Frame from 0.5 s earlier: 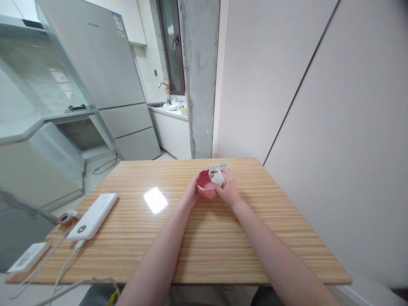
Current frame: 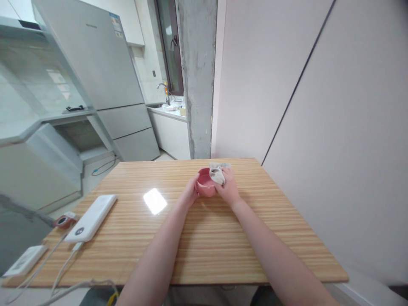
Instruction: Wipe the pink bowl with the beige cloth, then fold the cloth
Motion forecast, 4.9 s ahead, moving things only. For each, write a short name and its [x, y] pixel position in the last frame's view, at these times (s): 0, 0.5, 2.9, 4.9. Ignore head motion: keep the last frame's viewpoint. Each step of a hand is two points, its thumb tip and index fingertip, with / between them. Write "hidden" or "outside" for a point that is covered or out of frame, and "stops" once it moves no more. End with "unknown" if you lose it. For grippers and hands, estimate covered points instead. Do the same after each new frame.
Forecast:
pink bowl: [207, 183] [205, 178] [206, 177] [204, 173]
left hand: [199, 174]/[207, 175] [198, 172]/[206, 171] [207, 179]/[203, 170] unknown
right hand: [214, 179]/[211, 176] [215, 180]/[211, 176] [215, 179]/[213, 177] [217, 170]/[211, 172]

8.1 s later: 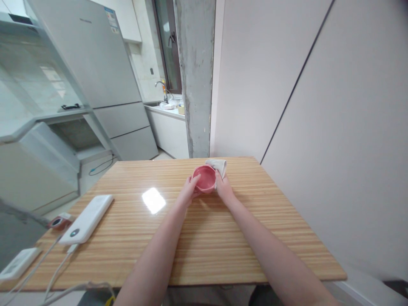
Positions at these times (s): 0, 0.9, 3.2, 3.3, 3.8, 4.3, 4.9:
pink bowl: [205, 178] [200, 178] [202, 181] [201, 180] [202, 182] [202, 184] [194, 174]
beige cloth: [218, 169] [215, 172] hidden [216, 177] [216, 178] [217, 178] [201, 196]
left hand: [202, 175]/[201, 174] [195, 173]/[196, 172] [196, 176]/[197, 174] [194, 176]/[196, 172] [195, 176]/[197, 176] [195, 177]/[197, 176] [186, 171]/[188, 171]

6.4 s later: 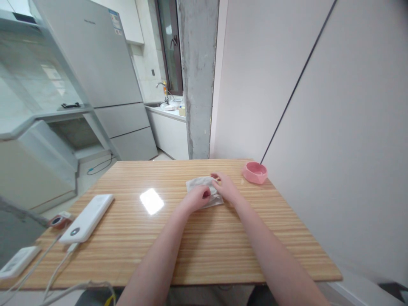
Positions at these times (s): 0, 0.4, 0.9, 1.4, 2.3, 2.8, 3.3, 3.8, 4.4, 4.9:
beige cloth: [206, 190] [205, 193] [212, 189] [192, 188] [199, 185] [199, 186] [195, 184] [201, 183] [203, 188] [219, 198]
left hand: [209, 197]/[210, 199] [201, 185]/[203, 187] [211, 187]/[207, 174] [178, 177]/[180, 174] [177, 183]/[172, 177] [174, 182]/[170, 177] [175, 180]/[170, 175] [204, 190]/[209, 186] [203, 183]/[205, 185] [197, 184]/[200, 184]
right hand: [214, 181]/[210, 175] [210, 192]/[208, 191] [215, 178]/[211, 176] [207, 192]/[210, 183] [218, 184]/[220, 176] [222, 186]/[222, 176] [212, 186]/[216, 177] [212, 189]/[213, 179] [208, 184]/[205, 178] [212, 197]/[221, 195]

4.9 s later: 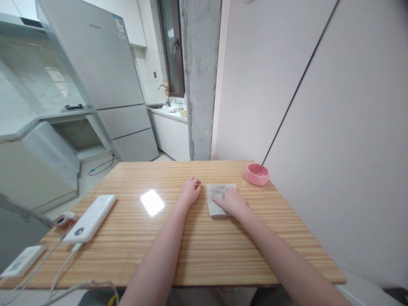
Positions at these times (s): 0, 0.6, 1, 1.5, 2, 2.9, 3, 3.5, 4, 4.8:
pink bowl: [257, 174] [257, 174] [257, 174] [257, 174] [257, 174] [250, 171] [229, 169] [193, 173] [137, 177] [137, 178]
beige cloth: [221, 200] [272, 207] [276, 206] stops
left hand: [199, 185]/[201, 186] [204, 185]/[203, 189] [206, 192]/[206, 196] [205, 192]/[208, 193] [203, 191]/[206, 195] [206, 188]/[205, 191] [206, 188]/[207, 175] [197, 182]/[192, 178] [146, 182]/[139, 178] [149, 179]/[141, 172]
right hand: [214, 198]/[222, 197] [260, 196]/[263, 197] [207, 183]/[201, 181] [206, 186]/[202, 190] [205, 186]/[203, 191] [242, 176]/[244, 174] [226, 178]/[229, 176] [209, 186]/[210, 174] [210, 186]/[210, 181] [245, 185]/[242, 184]

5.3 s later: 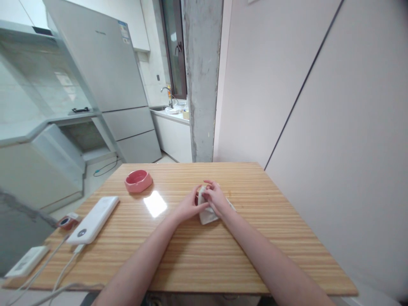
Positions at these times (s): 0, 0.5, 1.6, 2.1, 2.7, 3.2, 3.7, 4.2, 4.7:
pink bowl: [138, 181] [138, 181] [138, 181] [138, 181] [138, 181] [139, 180] [166, 170] [207, 185] [207, 185]
beige cloth: [211, 207] hidden [131, 213] [131, 213] [131, 213] [131, 213] [131, 213] [131, 213] [135, 210]
right hand: [205, 190]/[204, 181] [214, 188]/[211, 183] [208, 186]/[204, 183] stops

